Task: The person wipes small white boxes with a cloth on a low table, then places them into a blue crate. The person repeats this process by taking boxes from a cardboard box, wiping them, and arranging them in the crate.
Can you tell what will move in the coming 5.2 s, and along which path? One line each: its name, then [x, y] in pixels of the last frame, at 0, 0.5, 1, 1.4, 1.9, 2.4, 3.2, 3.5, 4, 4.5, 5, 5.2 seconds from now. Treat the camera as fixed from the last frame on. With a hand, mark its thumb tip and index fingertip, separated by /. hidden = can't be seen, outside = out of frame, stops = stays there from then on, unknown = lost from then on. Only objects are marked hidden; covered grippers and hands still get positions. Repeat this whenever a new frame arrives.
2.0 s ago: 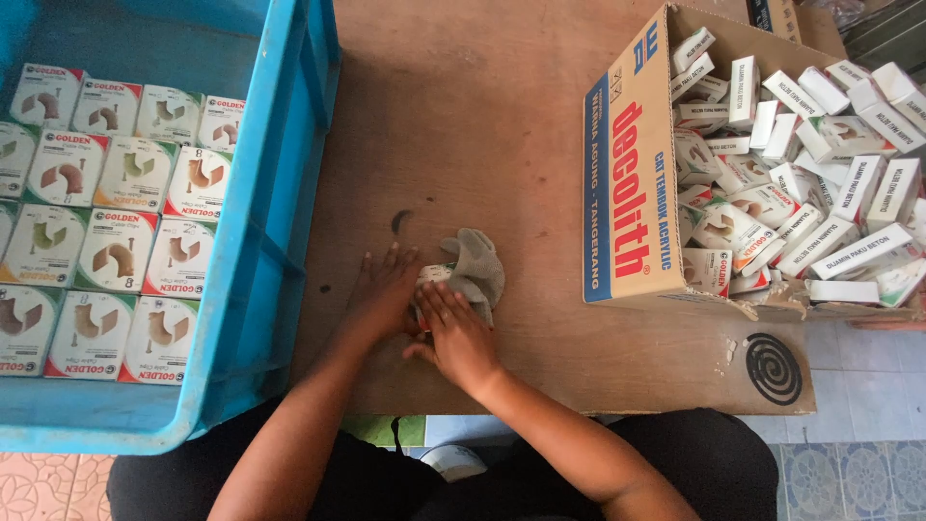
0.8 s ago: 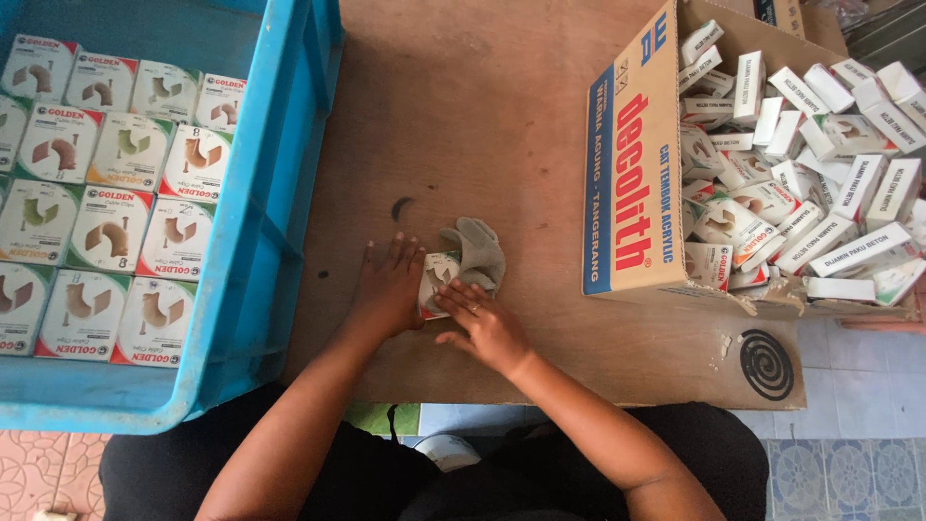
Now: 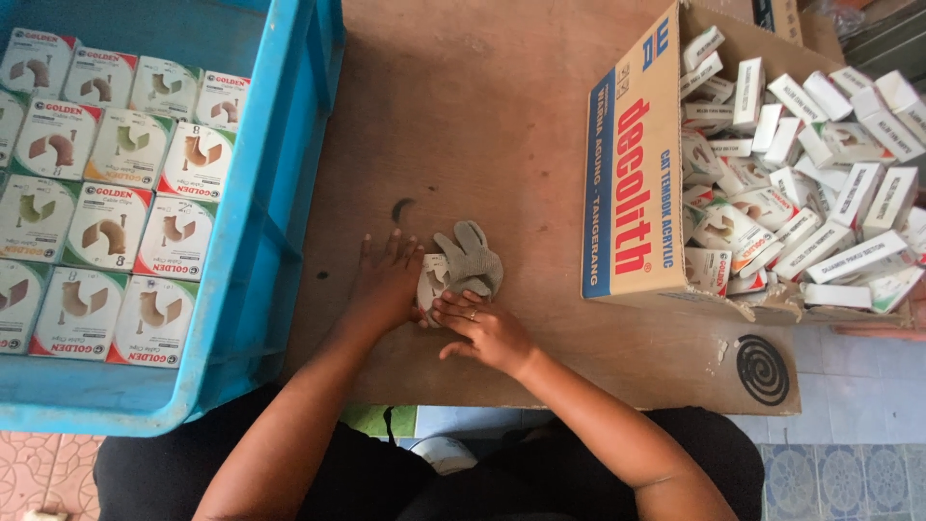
right hand: [438, 359]/[434, 318] [405, 326]/[417, 275] [423, 311]/[433, 269] [424, 331]/[434, 285] [432, 350]/[444, 299] [421, 335]/[433, 287] [402, 322]/[414, 274] [405, 315]/[417, 268] [421, 317]/[427, 275] [418, 315]/[432, 274] [417, 341]/[427, 295] [417, 323]/[427, 277]

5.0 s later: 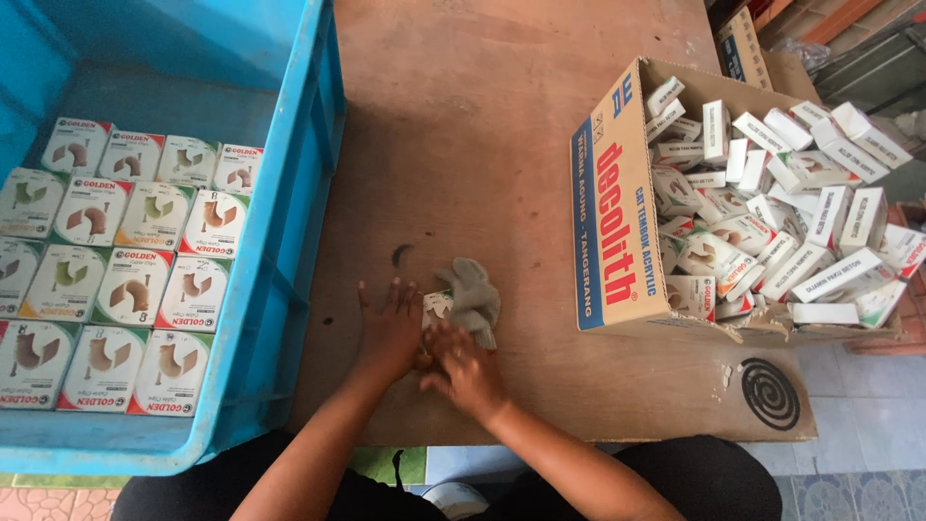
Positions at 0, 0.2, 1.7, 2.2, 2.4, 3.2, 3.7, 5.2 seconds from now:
grey cloth glove: [470, 300] [471, 296] [470, 298] [472, 292] [470, 300] [471, 299] [466, 304] [482, 266]
right hand: [418, 381]/[426, 335] [417, 362]/[425, 318] [421, 354]/[430, 311] [429, 344]/[433, 309] [414, 379]/[423, 336] [410, 372]/[423, 325] [433, 389]/[434, 349] [456, 371]/[437, 292]

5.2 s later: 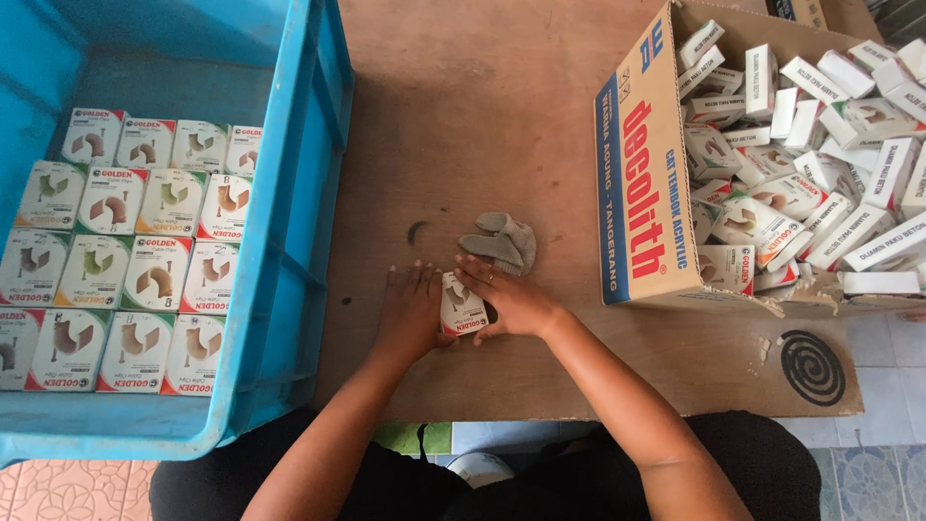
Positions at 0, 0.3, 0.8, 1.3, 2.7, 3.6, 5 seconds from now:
small white Golden box: [463, 302] [464, 303] [463, 304] [464, 304] [485, 279] [297, 97] [210, 10]
left hand: [452, 343]/[440, 275] [455, 340]/[441, 272] [453, 343]/[452, 274] [449, 343]/[453, 277] [475, 341]/[468, 249] [295, 185]/[260, 31] [217, 49]/outside
right hand: [476, 350]/[454, 271] [472, 349]/[455, 267] [477, 345]/[460, 271] [476, 345]/[462, 273] [520, 328]/[491, 244] [331, 170]/[289, 8] [263, 50]/outside

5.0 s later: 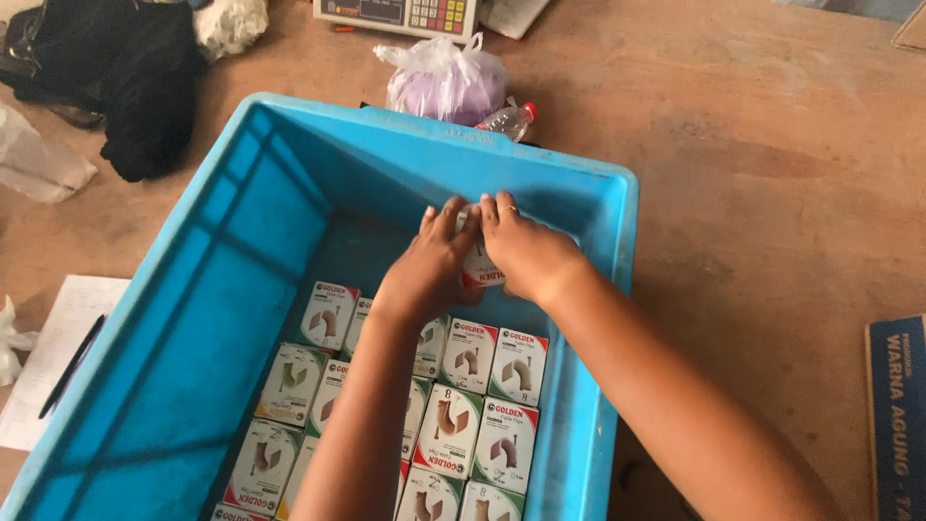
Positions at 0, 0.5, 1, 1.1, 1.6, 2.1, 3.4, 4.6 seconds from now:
small white Golden box: [480, 252] [486, 265] [486, 277] [493, 286] [522, 302] [522, 302] [522, 291] [542, 277]
left hand: [481, 295]/[482, 211] [481, 306]/[486, 225] [480, 325]/[486, 245] [488, 328]/[490, 255] [511, 325]/[522, 265] [513, 320]/[517, 273] [521, 334]/[515, 304] [496, 379]/[490, 304]
right hand: [518, 286]/[492, 205] [527, 292]/[495, 214] [517, 281]/[497, 237] [521, 284]/[502, 247] [540, 300]/[539, 270] [529, 296]/[531, 274] [526, 306]/[518, 282] [520, 334]/[489, 280]

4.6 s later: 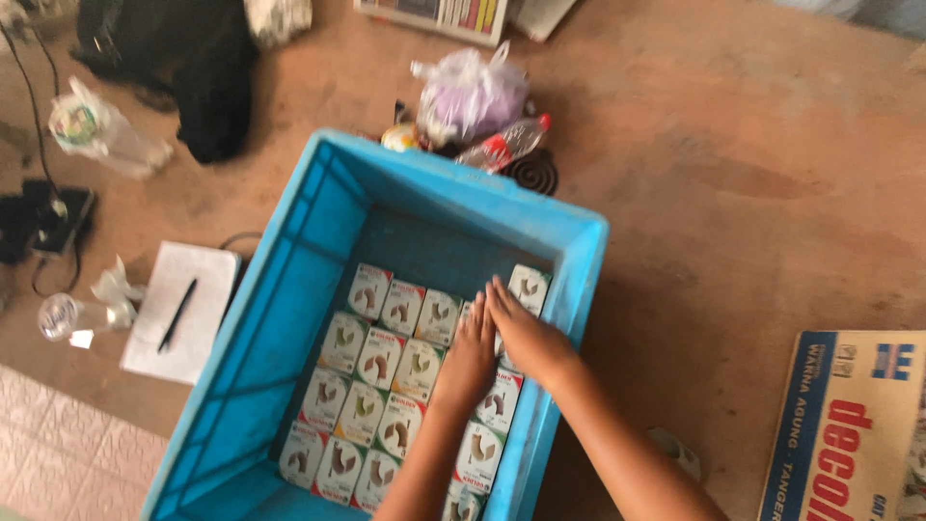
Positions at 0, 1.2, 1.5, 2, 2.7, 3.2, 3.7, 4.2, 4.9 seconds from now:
left hand: [491, 355]/[490, 305] [493, 409]/[485, 375] [499, 415]/[502, 381] outside/[684, 509] outside/[685, 501] outside/[673, 486] outside/[673, 487] outside/[668, 476] outside
right hand: [509, 328]/[491, 288] [506, 388]/[496, 347] [520, 430]/[516, 384] outside outside/[689, 496] [657, 512]/[676, 480] [658, 520]/[679, 485] [656, 512]/[675, 475] outside

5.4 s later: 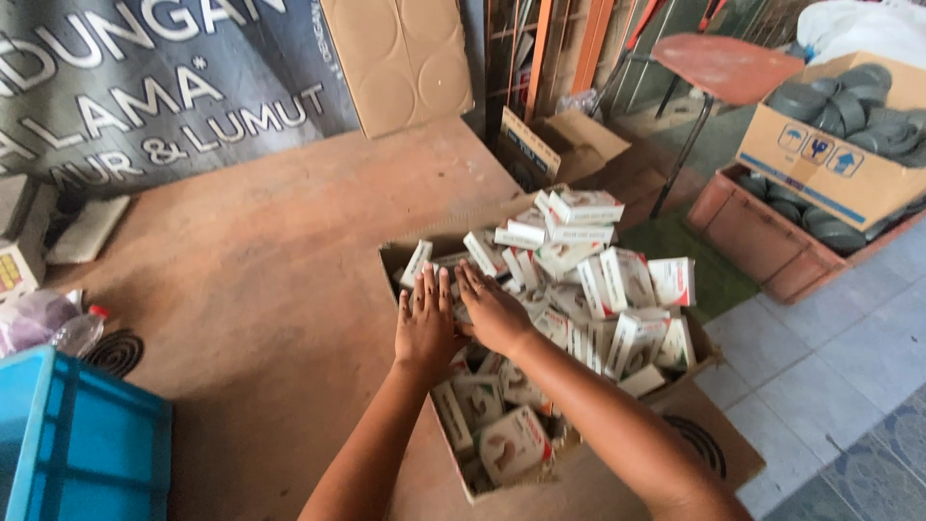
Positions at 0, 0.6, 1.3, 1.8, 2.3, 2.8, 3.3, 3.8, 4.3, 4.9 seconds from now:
small white Golden box: hidden hidden hidden [431, 287] [436, 293] [395, 407] outside outside outside outside
left hand: [468, 343]/[443, 272] [438, 315]/[435, 274] [428, 287]/[434, 273] [425, 281]/[430, 268] [425, 332]/[425, 270] [398, 446]/[380, 369] outside/[308, 495] outside outside outside
right hand: [460, 327]/[457, 270] [440, 313]/[439, 270] [439, 302]/[430, 266] [448, 300]/[434, 263] [441, 338]/[444, 261] [411, 445]/[401, 357] outside/[320, 474] outside outside outside

